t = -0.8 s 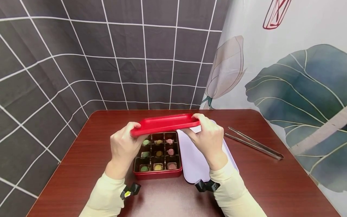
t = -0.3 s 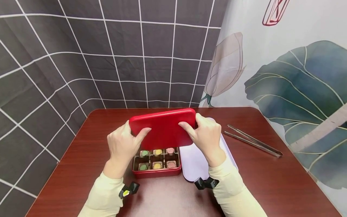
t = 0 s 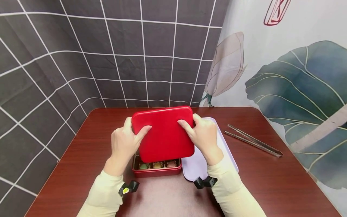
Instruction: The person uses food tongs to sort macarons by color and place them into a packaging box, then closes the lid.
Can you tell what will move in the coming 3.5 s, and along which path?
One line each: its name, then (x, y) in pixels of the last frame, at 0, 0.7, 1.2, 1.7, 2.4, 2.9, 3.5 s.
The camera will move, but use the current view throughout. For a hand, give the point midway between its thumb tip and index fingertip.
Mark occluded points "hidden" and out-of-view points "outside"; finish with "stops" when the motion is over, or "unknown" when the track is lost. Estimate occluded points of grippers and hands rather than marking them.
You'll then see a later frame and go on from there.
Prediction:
red square tin lid: (164, 134) (158, 143) (157, 146) (157, 146) (157, 146) (157, 146) hidden
left hand: (144, 125) (142, 122) (142, 129) (142, 131) (147, 130) (150, 131) unknown
right hand: (188, 123) (177, 123) (174, 129) (174, 131) (170, 126) (168, 126) unknown

